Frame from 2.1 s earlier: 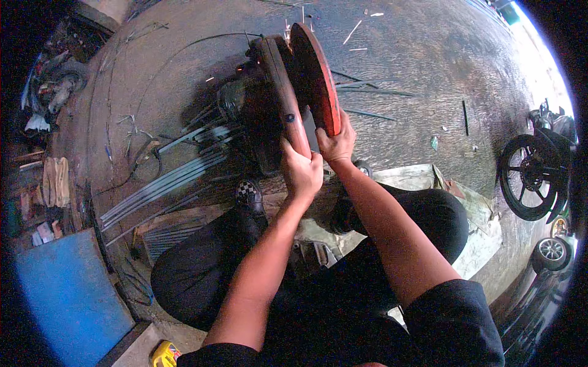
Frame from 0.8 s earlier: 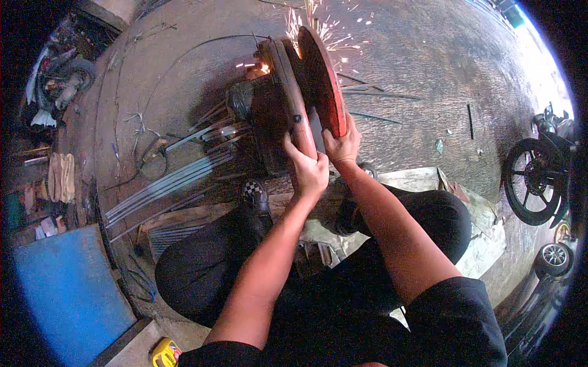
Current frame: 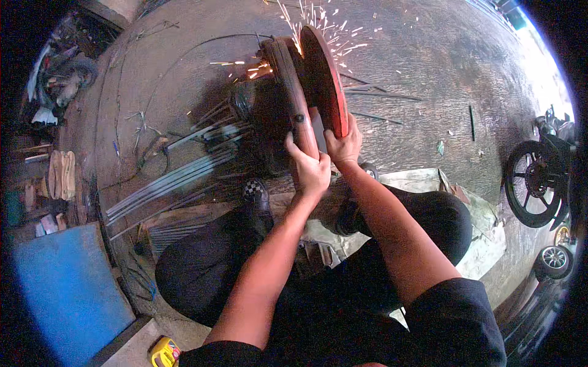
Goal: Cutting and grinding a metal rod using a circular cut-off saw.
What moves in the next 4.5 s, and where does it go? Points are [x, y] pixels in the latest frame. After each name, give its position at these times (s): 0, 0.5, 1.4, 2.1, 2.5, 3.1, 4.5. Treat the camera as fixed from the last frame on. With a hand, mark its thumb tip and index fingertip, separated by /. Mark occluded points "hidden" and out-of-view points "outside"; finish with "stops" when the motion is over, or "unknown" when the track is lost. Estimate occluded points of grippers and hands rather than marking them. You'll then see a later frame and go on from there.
right hand: [329, 130]/[343, 111] [329, 130]/[342, 111] [330, 129]/[343, 110] [329, 133]/[342, 111] [330, 120]/[344, 103] [329, 106]/[341, 91] [327, 107]/[340, 92]

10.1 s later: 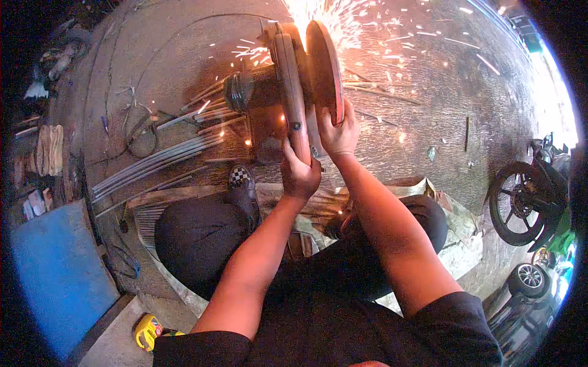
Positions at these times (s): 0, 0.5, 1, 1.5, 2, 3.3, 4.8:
red circular cut-off saw: [321, 73] [321, 74] [321, 74] [322, 75] [321, 72] [342, 68] [342, 68]
left hand: [310, 157]/[284, 135] [309, 158]/[283, 135] [310, 158]/[284, 134] [309, 157]/[283, 134] [311, 152]/[286, 128] [358, 112]/[356, 81] [375, 51]/[359, 17]
right hand: [325, 111]/[339, 96] [326, 108]/[338, 97] [325, 109]/[337, 101] [325, 111]/[338, 100] [324, 105]/[338, 97] [387, 70]/[387, 65] [392, 69]/[393, 53]

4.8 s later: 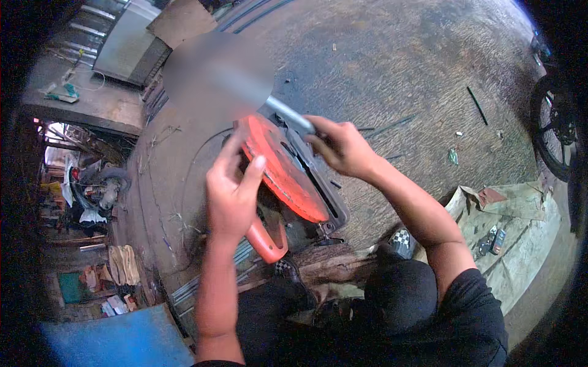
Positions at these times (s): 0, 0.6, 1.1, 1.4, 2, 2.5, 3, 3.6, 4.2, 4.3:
red circular cut-off saw: [280, 169] [259, 167] [250, 160] stops
silver metal rod: [311, 128] [347, 176] [342, 181] [339, 182] [330, 194] [328, 191] [332, 187] [330, 194] [328, 189] [327, 189]
left hand: [253, 163]/[236, 136] [231, 214]/[217, 195] [206, 183]/[202, 176] [208, 181]/[204, 176] stops
right hand: [311, 140]/[305, 122] [348, 176]/[350, 187] [338, 182]/[344, 184] [335, 182]/[340, 187] [328, 195]/[323, 187] [334, 199]/[323, 183] [334, 188]/[326, 179] [330, 198]/[321, 187] [337, 200]/[322, 180] [337, 199]/[322, 180]

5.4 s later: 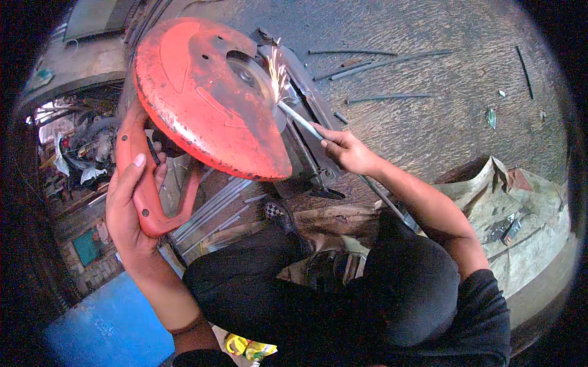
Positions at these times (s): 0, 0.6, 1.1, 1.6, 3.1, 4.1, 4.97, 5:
silver metal rod: [342, 156] [338, 149] [339, 134] [342, 156] [340, 158] [345, 147] [336, 146] [336, 145]
right hand: [325, 145]/[311, 127] [333, 147]/[315, 119] [331, 129]/[327, 129] [325, 144]/[320, 132] [324, 146]/[314, 125] [327, 133]/[319, 123] [329, 149]/[316, 122] [329, 149]/[316, 122]

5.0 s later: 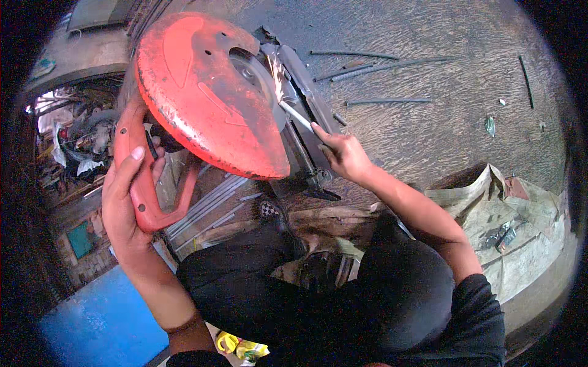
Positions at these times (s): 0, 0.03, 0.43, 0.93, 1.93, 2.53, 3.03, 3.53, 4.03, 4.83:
silver metal rod: [334, 148] [334, 147] [345, 156] [333, 162] [356, 80] [363, 61] [368, 73] [359, 65] [363, 65] [365, 68]
right hand: [327, 150]/[315, 123] [327, 150]/[315, 123] [324, 141]/[318, 122] [320, 154]/[311, 127] [328, 91]/[330, 83] [326, 83]/[324, 80] [330, 94]/[327, 85] [327, 80]/[326, 73] [326, 86]/[325, 78] [331, 85]/[331, 79]

